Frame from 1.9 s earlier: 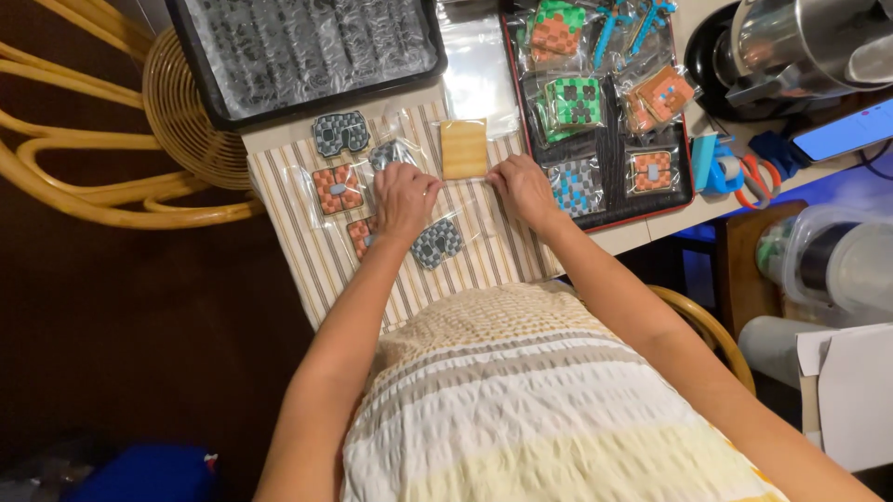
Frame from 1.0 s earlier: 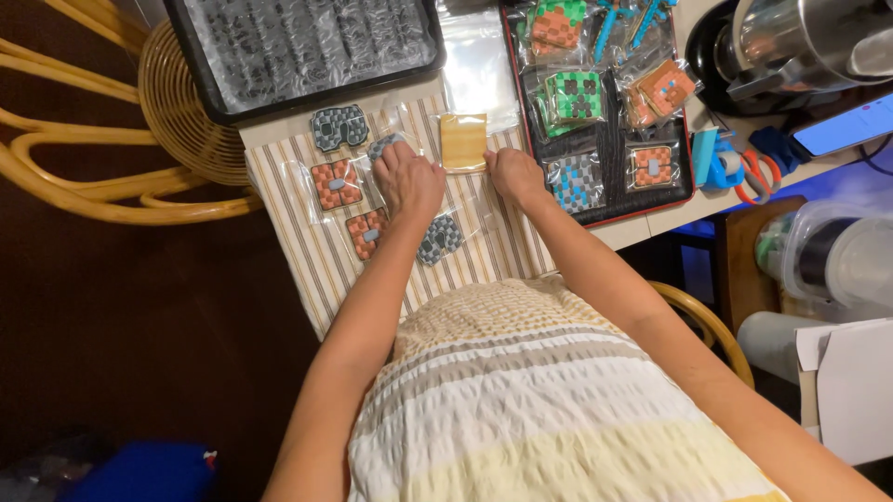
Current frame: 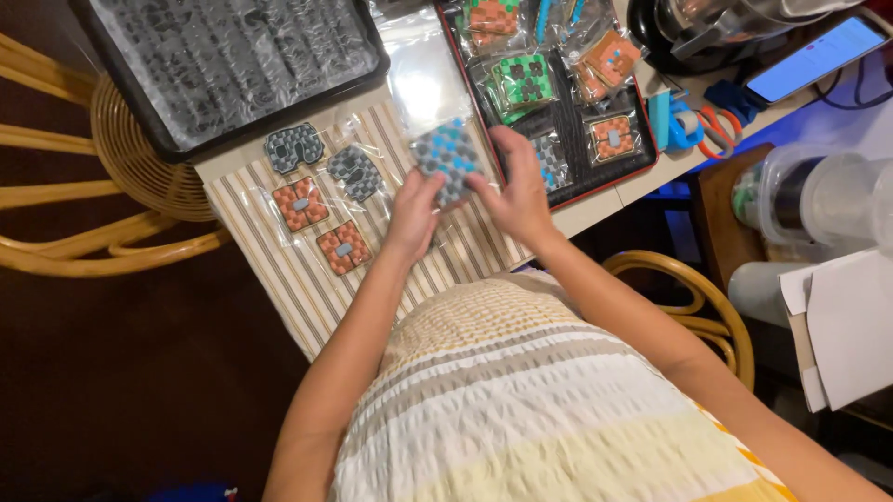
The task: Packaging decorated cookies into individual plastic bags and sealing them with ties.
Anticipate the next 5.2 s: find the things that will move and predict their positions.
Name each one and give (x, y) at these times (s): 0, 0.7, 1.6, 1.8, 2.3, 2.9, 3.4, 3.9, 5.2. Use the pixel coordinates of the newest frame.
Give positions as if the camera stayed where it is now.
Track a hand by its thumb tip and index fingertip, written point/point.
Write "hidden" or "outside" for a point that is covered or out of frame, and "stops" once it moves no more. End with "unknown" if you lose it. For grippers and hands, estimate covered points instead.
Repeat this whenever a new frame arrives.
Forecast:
bagged blue and gray checkered cookie: (446, 158) (550, 163) (553, 171) stops
bagged orange chest cookie: (343, 247) (343, 247) (343, 247) (348, 250) (321, 259) (336, 220) (340, 219) (357, 229) (370, 240)
left hand: (434, 168)/(439, 163) (442, 230)/(436, 209) (319, 265)/(269, 261) (323, 266)/(280, 262) (318, 265)/(312, 261) (256, 230)/(229, 200) (298, 211)/(307, 201) (336, 225)/(339, 217) (343, 222)/(346, 220)
right hand: (472, 178)/(484, 148) (570, 154)/(569, 145) (368, 241)/(366, 231) (353, 244)/(361, 230) (360, 241)/(363, 228) (324, 196)/(322, 192) (331, 199)/(323, 185) (358, 212)/(367, 205) (374, 190)/(368, 191)

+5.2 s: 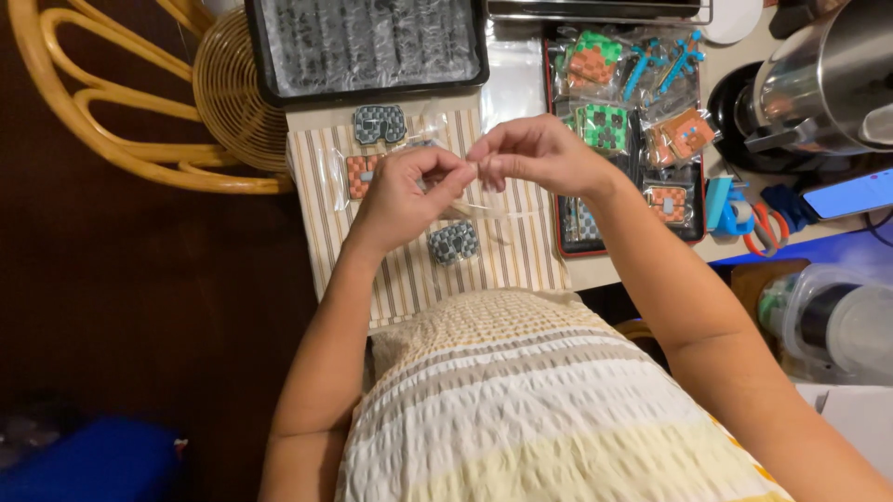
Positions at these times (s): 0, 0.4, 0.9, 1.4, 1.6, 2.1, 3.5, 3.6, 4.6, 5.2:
bagged orange chest cookie: (455, 209) (470, 204) (432, 163) (456, 151) (463, 143) (463, 134) (466, 137) (466, 139) stops
left hand: (466, 173)/(465, 174) (476, 175)/(471, 174) (411, 149)/(414, 150) (433, 135)/(435, 140) (436, 134)/(439, 137) (434, 132)/(434, 137) (439, 134)/(439, 139) (439, 136)/(438, 139) (441, 140)/(440, 145) (444, 140)/(444, 144)
right hand: (498, 156)/(489, 157) (494, 164)/(493, 168) outside outside outside outside outside outside outside outside

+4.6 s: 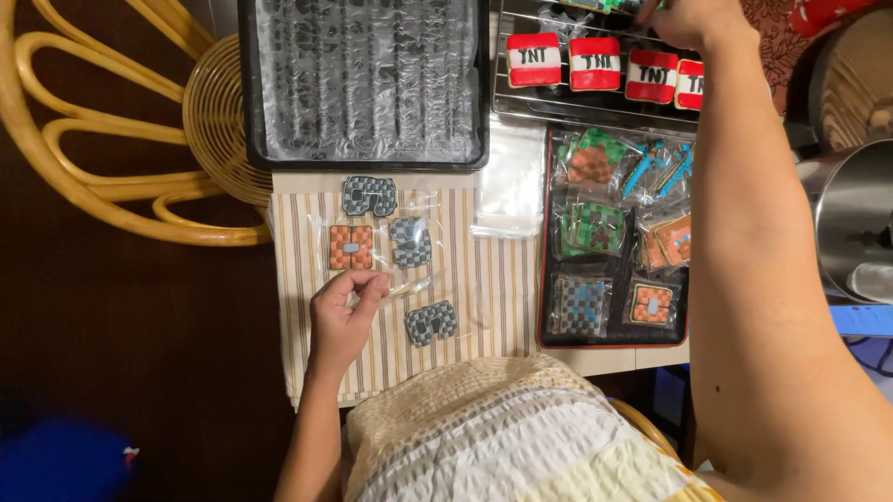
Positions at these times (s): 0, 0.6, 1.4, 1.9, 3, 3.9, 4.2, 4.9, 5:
bagged orange chest cookie: (407, 286) (407, 287) (409, 287) (410, 285) (406, 289) (461, 270) (466, 279) (468, 271) (468, 270)
left hand: (381, 280)/(382, 281) (385, 279)/(386, 279) (387, 279)/(388, 278) (387, 277)/(387, 276) (384, 281)/(386, 280) (439, 295)/(441, 291) (438, 311)/(436, 306) (439, 291)/(429, 270) (439, 290)/(428, 271)
right hand: (656, 19)/(636, 5) (651, 48)/(624, 27) (669, 39)/(663, 36) (687, 13)/(672, 20) (703, 35)/(695, 17) (498, 294)/(495, 293) (486, 311)/(485, 308) (488, 287)/(495, 292) (500, 280)/(500, 285)

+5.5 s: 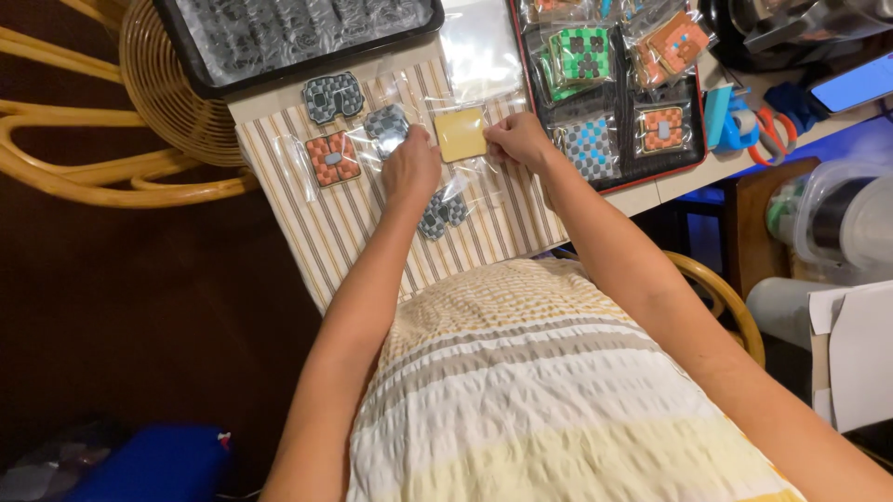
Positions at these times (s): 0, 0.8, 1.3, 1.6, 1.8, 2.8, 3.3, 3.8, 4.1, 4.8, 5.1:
bagged orange chest cookie: (460, 134) (461, 139) (461, 135) (461, 135) (462, 137) (485, 133) (650, 127) (669, 153) stops
left hand: (436, 144)/(427, 143) (442, 189)/(443, 176) (439, 161)/(432, 166) (438, 161)/(431, 167) (438, 162)/(431, 170) (492, 153)/(484, 132) (463, 224)/(457, 189) (334, 187)/(294, 172) (334, 165)/(305, 131) (331, 180)/(294, 152) (329, 183)/(270, 144)
right hand: (484, 131)/(492, 145) (493, 170)/(494, 167) (493, 142)/(500, 149) (491, 139)/(501, 151) (490, 138)/(501, 155) (514, 136)/(520, 122) (673, 131)/(665, 122) (700, 130)/(718, 123) (487, 174)/(484, 167) (357, 200)/(364, 204) (350, 174)/(347, 191)

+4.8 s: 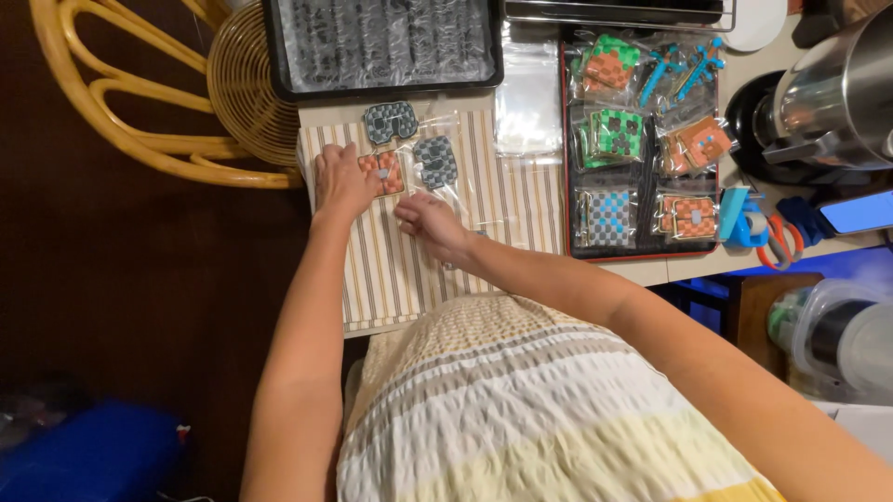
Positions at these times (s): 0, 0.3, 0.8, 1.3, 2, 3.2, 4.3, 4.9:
bagged orange chest cookie: (381, 173) (383, 169) (389, 215) (430, 195) (447, 242) (435, 233) (397, 195) (400, 221)
left hand: (381, 177)/(354, 146) (377, 180)/(334, 134) (385, 213)/(358, 177) (420, 169)/(426, 162) (485, 193)/(481, 194) (490, 179)/(480, 179) (415, 123)/(413, 135) (410, 138)/(406, 152)
right hand: (401, 199)/(406, 204) (400, 175)/(394, 189) (415, 210)/(410, 216) (457, 158)/(458, 145) (493, 190)/(496, 191) (510, 176)/(495, 175) (651, 84)/(644, 93) outside

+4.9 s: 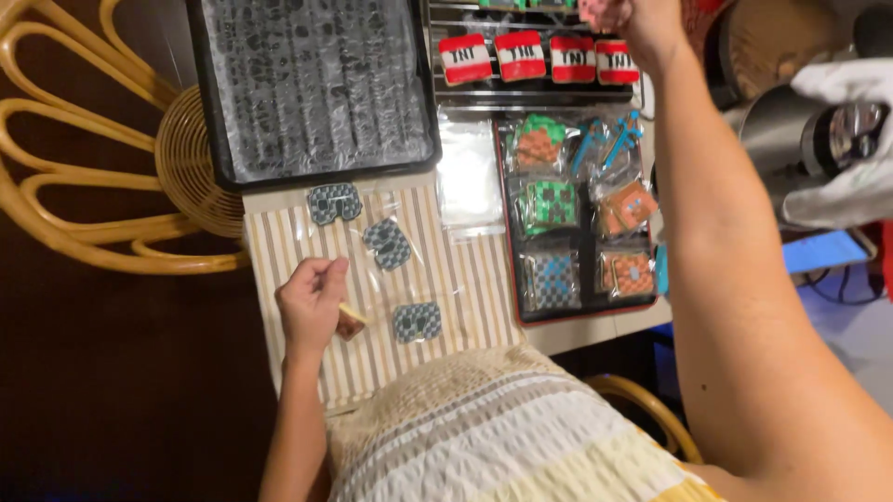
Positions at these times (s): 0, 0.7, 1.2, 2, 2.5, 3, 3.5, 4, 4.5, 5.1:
bagged orange chest cookie: (347, 322) (353, 314) (352, 314) (357, 315) (358, 275) (344, 258) (343, 297) (352, 291) (355, 289) (351, 297)
left hand: (343, 263)/(341, 274) (348, 258)/(343, 270) (347, 258)/(343, 270) (350, 258)/(345, 273) (321, 237)/(334, 245) (322, 278)/(321, 267) (324, 335)/(332, 328) (335, 319)/(325, 324) (335, 309)/(325, 317) (342, 325)/(332, 326)
right hand: outside outside outside (577, 22)/(588, 20) (413, 277)/(394, 231) (377, 253)/(377, 253) (379, 322)/(374, 314) (382, 307)/(388, 302) (381, 295)/(392, 296) (377, 276)/(380, 283)

